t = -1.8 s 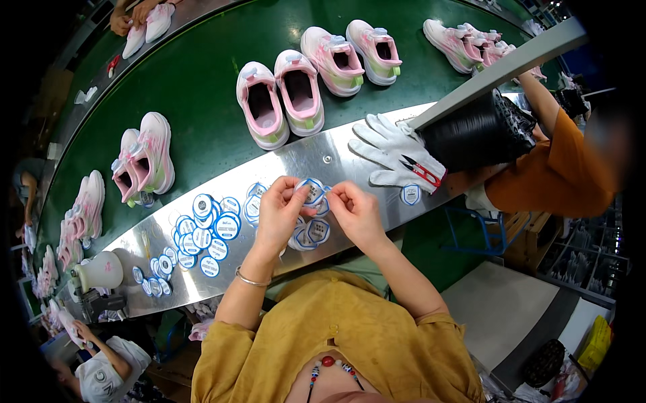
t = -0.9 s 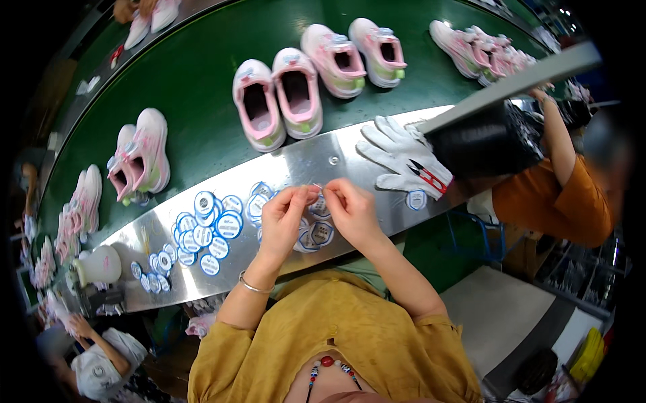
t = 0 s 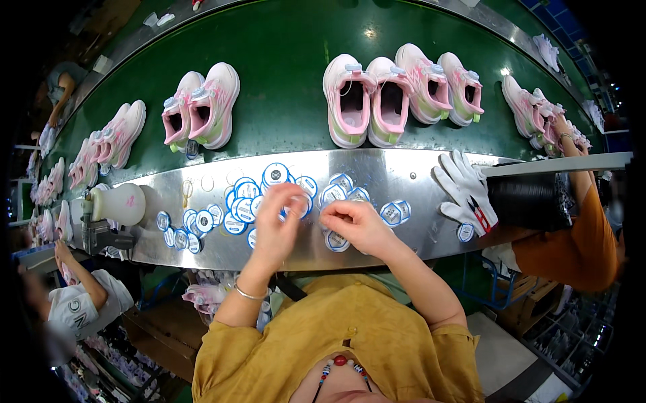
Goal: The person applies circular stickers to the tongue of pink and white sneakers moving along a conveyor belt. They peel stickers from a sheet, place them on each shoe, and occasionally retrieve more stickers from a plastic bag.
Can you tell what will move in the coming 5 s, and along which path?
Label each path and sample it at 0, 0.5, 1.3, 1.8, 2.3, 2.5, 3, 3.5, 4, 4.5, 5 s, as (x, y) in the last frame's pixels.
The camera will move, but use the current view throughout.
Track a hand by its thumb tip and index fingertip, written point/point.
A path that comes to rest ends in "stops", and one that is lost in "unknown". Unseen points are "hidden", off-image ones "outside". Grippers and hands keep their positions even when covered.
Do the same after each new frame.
pink and white sneaker: (346, 101) (346, 101) (346, 101) (346, 101) (329, 103) (329, 102) (334, 96) (331, 88) stops
blue and white printed tag: hidden hidden hidden (343, 171) (342, 163) (342, 160) (341, 153) (336, 154) (332, 155) hidden hidden
round blue-rimmed tag: (276, 175) (278, 181) (303, 191) (341, 171) (342, 163) (342, 160) (342, 152) (336, 153) (332, 154) hidden hidden
left hand: (303, 204)/(301, 196) (280, 184)/(275, 174) (297, 186)/(298, 185) (328, 164)/(327, 165) (328, 146)/(327, 145) (327, 146)/(326, 145) (320, 138)/(322, 135) (318, 139)/(323, 131) (319, 144)/(318, 129) (317, 146)/(314, 129) (318, 146)/(314, 125)
right hand: (326, 220)/(326, 221) (307, 201)/(313, 204) (314, 185)/(318, 192) (338, 178)/(343, 180) (358, 164)/(361, 162) (350, 164)/(352, 161) (358, 155)/(358, 145) (338, 136)/(339, 130) (332, 138)/(329, 124) (328, 141)/(321, 126) (332, 144)/(330, 134)

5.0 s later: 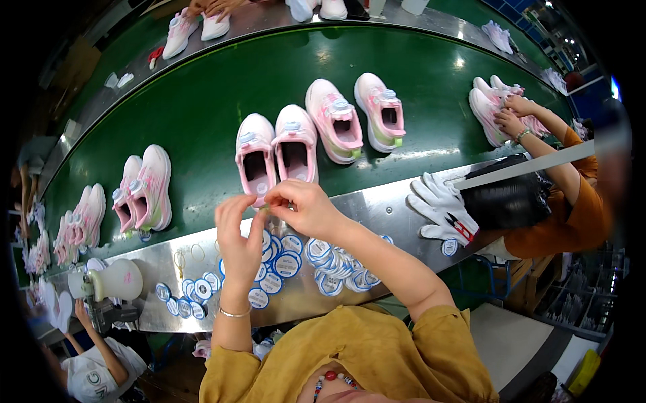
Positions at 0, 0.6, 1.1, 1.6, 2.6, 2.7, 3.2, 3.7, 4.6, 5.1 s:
pink and white sneaker: (256, 156) (290, 70) (310, 50) stops
pink and white sneaker: (295, 145) (336, 69) stops
pink and white sneaker: (334, 121) (370, 117) (369, 124) (340, 129) stops
pink and white sneaker: (380, 112) (402, 107) (402, 109) (376, 124) stops
blue and white printed tag: hidden hidden hidden hidden hidden hidden (395, 241) (374, 240) (373, 238) (362, 267)
left hand: (263, 214)/(253, 195) (335, 98)/(324, 90) (361, 81)/(358, 70) (368, 169)/(378, 155) (403, 217)/(408, 209) (401, 216)/(404, 210) (394, 258)/(394, 254) (369, 245)/(367, 231) (372, 245)/(371, 231) (356, 259)/(357, 258)
right hand: (275, 209)/(271, 200) (374, 153)/(379, 147) (397, 153)/(406, 129) (421, 189)/(424, 173) (435, 248)/(437, 242) (422, 250)/(426, 246) (404, 263)/(404, 260) (399, 250)/(400, 249) (383, 243)/(387, 244) (364, 259)/(364, 256)

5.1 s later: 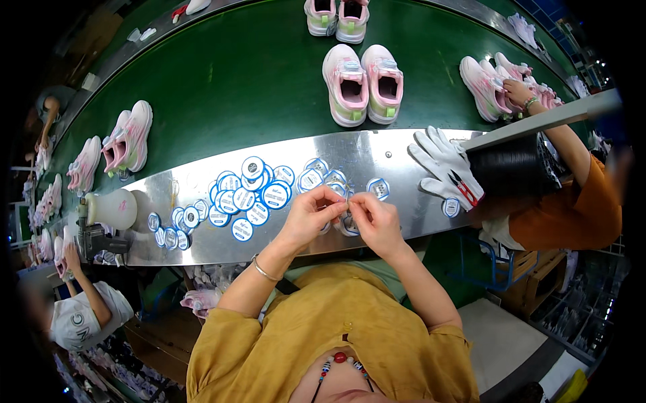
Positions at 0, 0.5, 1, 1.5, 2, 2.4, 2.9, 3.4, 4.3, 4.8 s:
pink and white sneaker: (345, 85) (345, 85) (345, 85) (345, 85) (345, 85) (345, 85) (316, 92) (315, 83) (301, 54) (301, 54)
blue and white printed tag: (348, 214) hidden hidden hidden (312, 168) (353, 130) (340, 122) (327, 114) (313, 122) (309, 127)
round blue-rimmed tag: (252, 167) (254, 166) (262, 172) (284, 168) (310, 167) (354, 129) (341, 120) (328, 113) (313, 120) (309, 126)
left hand: (342, 204)/(344, 203) (265, 174)/(258, 169) (263, 174)/(259, 169) (286, 172)/(284, 169) (308, 157)/(308, 157) (324, 131)/(323, 132) (318, 127)/(319, 127) (313, 115)/(315, 115) (305, 117)/(303, 105) (299, 123)/(297, 111)
right hand: (351, 204)/(352, 201) (314, 205)/(319, 201) (291, 183)/(293, 183) (300, 166)/(303, 167) (320, 162)/(321, 161) (346, 141)/(348, 141) (335, 135)/(335, 131) (346, 120)/(343, 111) (316, 111)/(315, 104) (307, 123)/(303, 109)

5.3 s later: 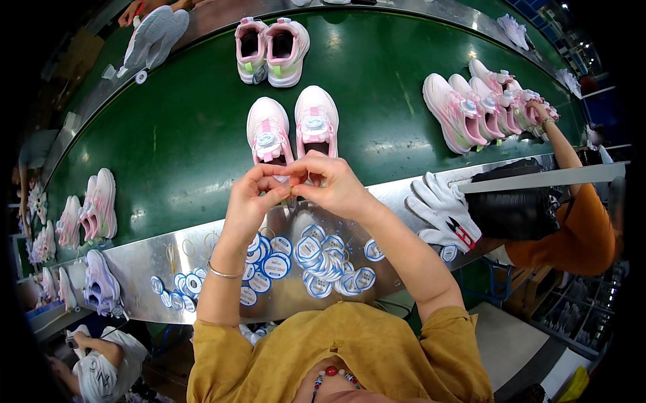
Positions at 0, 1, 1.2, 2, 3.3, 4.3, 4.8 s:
pink and white sneaker: (270, 139) (249, 144) (195, 149) (122, 222) stops
pink and white sneaker: (317, 125) (291, 145) (232, 148) (144, 219) stops
blue and white printed tag: (291, 203) hidden hidden (134, 266) stops
round blue-rimmed tag: (291, 203) hidden hidden (134, 266) stops
clear bag of plastic tag fasteners: hidden hidden hidden hidden (229, 330) (219, 384) (251, 327)
yellow rubber band: hidden hidden hidden hidden hidden (219, 380) (244, 329)
left hand: (285, 187)/(286, 172) (299, 182)/(280, 175) (230, 187)/(215, 178) (334, 258)/(342, 241) (239, 330)/(239, 333) (210, 399)/(226, 374) (270, 336)/(227, 317)
right hand: (294, 190)/(286, 171) (381, 184)/(377, 178) (414, 201)/(411, 196) (375, 243)/(369, 233) (238, 348)/(233, 348) (206, 372)/(190, 350) (286, 340)/(269, 343)

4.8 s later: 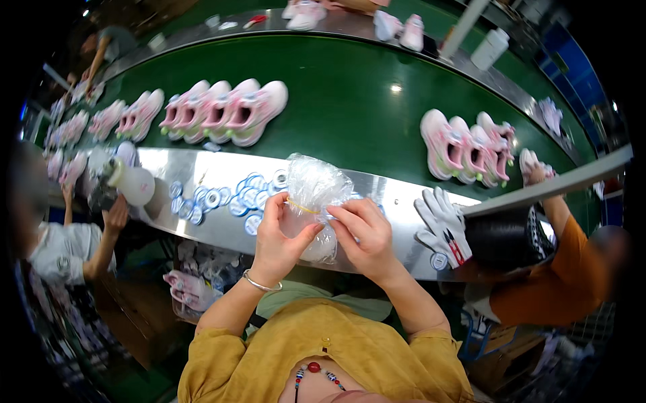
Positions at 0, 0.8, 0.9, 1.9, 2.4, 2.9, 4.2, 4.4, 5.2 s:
clear bag of plastic tag fasteners: (315, 205) (347, 236) (344, 237) (368, 245) (377, 238) (378, 249) (392, 244) (391, 253) (406, 259)
yellow rubber band: (304, 209) (387, 205) hidden hidden (417, 219) hidden hidden hidden hidden
left hand: (318, 228)/(291, 198) (338, 245)/(352, 224) (332, 241)/(346, 221) (348, 250)/(347, 226) (374, 246)/(372, 230) (374, 254)/(373, 234) (389, 252)/(389, 248) (383, 262)/(378, 258) (397, 279)/(405, 262)
right hand: (338, 224)/(335, 208) (389, 208)/(389, 209) (381, 221)/(380, 221) (394, 232)/(397, 222) (402, 239)/(411, 224) (405, 227)/(411, 224) (423, 233)/(425, 232) (427, 238)/(428, 238) (464, 223)/(463, 220)

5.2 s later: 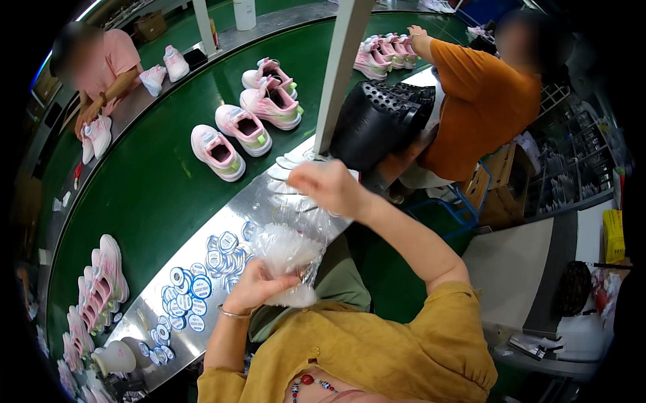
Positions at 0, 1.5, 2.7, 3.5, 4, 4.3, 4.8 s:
clear bag of plastic tag fasteners: (288, 257) (311, 191) (275, 212) (257, 227) (254, 218) (271, 216) (265, 214)
left hand: (300, 278)/(297, 254) (297, 230)/(297, 213) (292, 223)/(281, 212) (269, 236)/(264, 226) (261, 228)/(260, 209) (272, 226)/(281, 205) (275, 224)/(272, 207)
right hand: (304, 174)/(301, 171) (303, 218)/(304, 206) (306, 216)/(305, 217) (297, 218)/(291, 211) (297, 212)/(290, 207) (296, 210)/(295, 201) (320, 210)/(312, 195)

